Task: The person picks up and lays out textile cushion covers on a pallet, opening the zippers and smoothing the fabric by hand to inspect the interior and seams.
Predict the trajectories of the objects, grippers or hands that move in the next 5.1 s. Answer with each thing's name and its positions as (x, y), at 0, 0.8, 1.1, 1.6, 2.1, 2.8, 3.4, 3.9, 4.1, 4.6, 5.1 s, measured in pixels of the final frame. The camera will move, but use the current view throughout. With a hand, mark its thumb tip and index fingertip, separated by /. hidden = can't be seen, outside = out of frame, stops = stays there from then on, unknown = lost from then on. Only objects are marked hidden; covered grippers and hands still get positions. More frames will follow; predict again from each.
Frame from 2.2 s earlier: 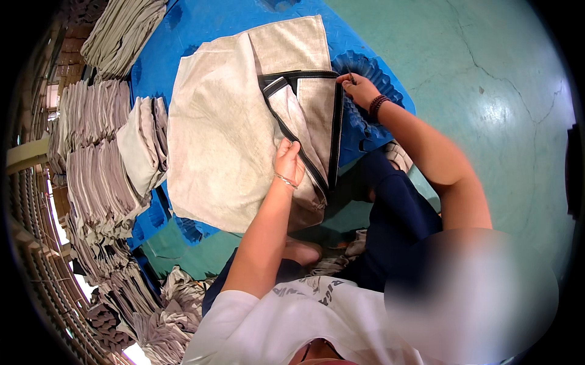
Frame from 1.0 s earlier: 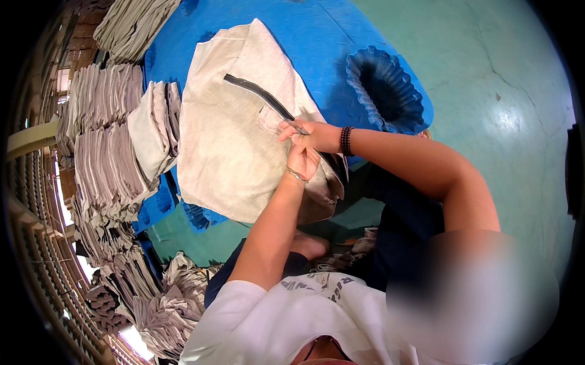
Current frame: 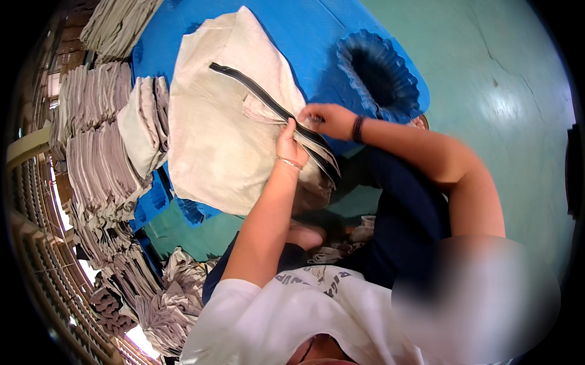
beige cushion cover with black zipper: (244, 121) (245, 119) (247, 119) (247, 121) (248, 120) (249, 116) (241, 117) (241, 117) (241, 117) (234, 118) (233, 118)
small metal thread snips: (315, 119) (305, 151) (305, 150) (306, 149) (253, 77) (257, 55) (332, 103) (330, 97) (320, 101) (323, 111) (323, 114)
left hand: (291, 118)/(301, 112) (236, 66)/(235, 58) (233, 65)/(234, 65) (232, 83)/(234, 86) (231, 82)/(234, 85) (237, 84)/(242, 85) (364, 196)/(364, 188) (331, 164)/(333, 157) (262, 108)/(256, 104) (270, 84)/(261, 80) (266, 88)/(265, 86)
right hand: (312, 125)/(302, 119) (318, 149)/(302, 141) (318, 149)/(302, 141) (317, 152)/(299, 140) (271, 76)/(259, 69) (271, 62)/(264, 51) (338, 114)/(332, 97) (334, 108)/(327, 90) (322, 111)/(315, 95) (326, 120)/(318, 107) (326, 122)/(317, 109)

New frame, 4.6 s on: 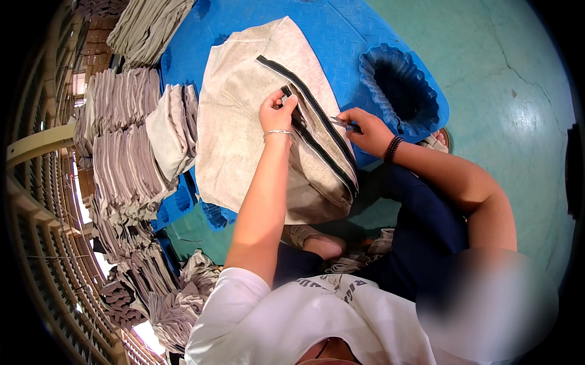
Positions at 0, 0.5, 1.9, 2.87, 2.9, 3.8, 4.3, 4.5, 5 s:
beige cushion cover with black zipper: (261, 130) (259, 130) (273, 128) (280, 121) (279, 120) (276, 114) (283, 115) (293, 104) (308, 106)
small metal thread snips: (346, 124) (346, 127) (351, 93) (343, 84) (341, 86) (348, 49) (348, 52) (370, 21) (371, 48)
left hand: (295, 98)/(286, 93) (292, 101)/(290, 99) (376, 197)/(378, 197) (281, 142)/(278, 135) (283, 139)/(280, 132) (344, 164)/(322, 134) (357, 161)/(337, 128) (367, 143)/(353, 109) (276, 164)/(264, 150)
right hand: (349, 133)/(341, 120) (349, 136)/(340, 122) (352, 98)/(346, 92) (348, 84)/(337, 77) (346, 88)/(336, 80) (344, 52)/(342, 48) (345, 56)/(349, 57) (369, 23)/(369, 19) (361, 63)/(367, 51)

